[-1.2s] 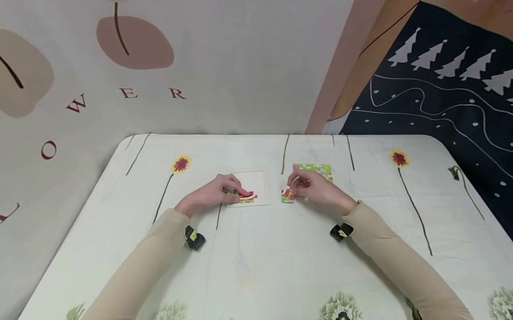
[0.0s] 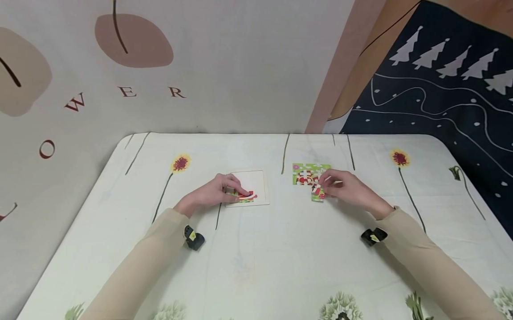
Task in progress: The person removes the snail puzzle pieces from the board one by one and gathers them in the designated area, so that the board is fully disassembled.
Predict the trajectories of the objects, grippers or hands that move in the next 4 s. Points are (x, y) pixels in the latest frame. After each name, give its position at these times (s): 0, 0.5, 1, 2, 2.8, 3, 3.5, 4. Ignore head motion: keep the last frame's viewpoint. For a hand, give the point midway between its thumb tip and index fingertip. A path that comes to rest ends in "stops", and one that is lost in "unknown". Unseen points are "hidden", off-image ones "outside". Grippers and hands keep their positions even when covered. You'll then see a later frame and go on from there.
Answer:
green and red corner puzzle piece: (318, 194) (327, 193) stops
left hand: (237, 198) (237, 198) (237, 198) (237, 198) (229, 193) stops
right hand: (316, 188) (324, 188) (326, 189) (325, 189) (300, 180) (290, 181) (266, 186) (250, 190)

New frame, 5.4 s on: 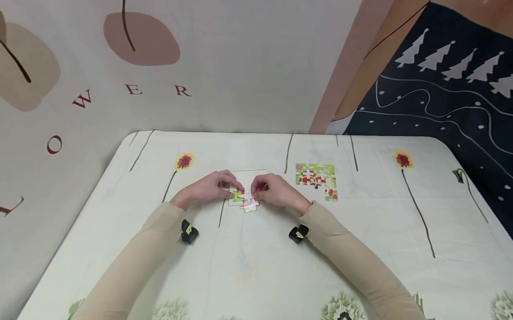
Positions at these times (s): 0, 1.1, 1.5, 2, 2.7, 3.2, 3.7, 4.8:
red and purple striped puzzle piece: (251, 204) (262, 193) (277, 188) (292, 187) (309, 189) (315, 192) stops
right hand: (246, 197) (262, 190) (275, 186) (291, 183) (308, 185) stops

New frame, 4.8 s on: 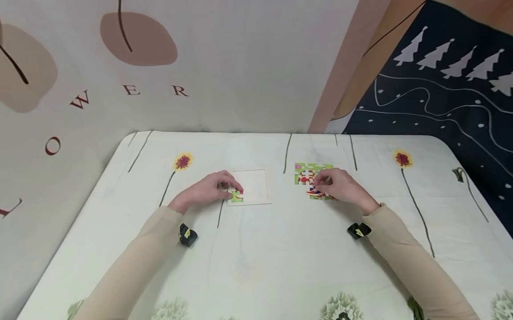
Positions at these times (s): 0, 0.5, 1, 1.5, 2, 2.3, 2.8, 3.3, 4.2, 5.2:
mostly green corner puzzle piece: (237, 196) (237, 196) (237, 196) (237, 196) (237, 196) (237, 195) (237, 195) (240, 191) (261, 192) (287, 190)
left hand: (230, 194) (226, 187) (226, 182) stops
right hand: (308, 188) (278, 190) (252, 189) (239, 192) (234, 192) (233, 192) (232, 189) (237, 184) (256, 185) (283, 183)

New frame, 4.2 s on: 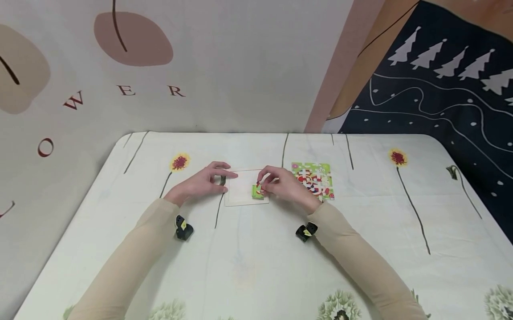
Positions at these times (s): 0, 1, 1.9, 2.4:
mostly green corner puzzle piece: (258, 192) (284, 189) (298, 191) (298, 191)
right hand: (253, 185) (280, 182) (296, 186) (296, 186)

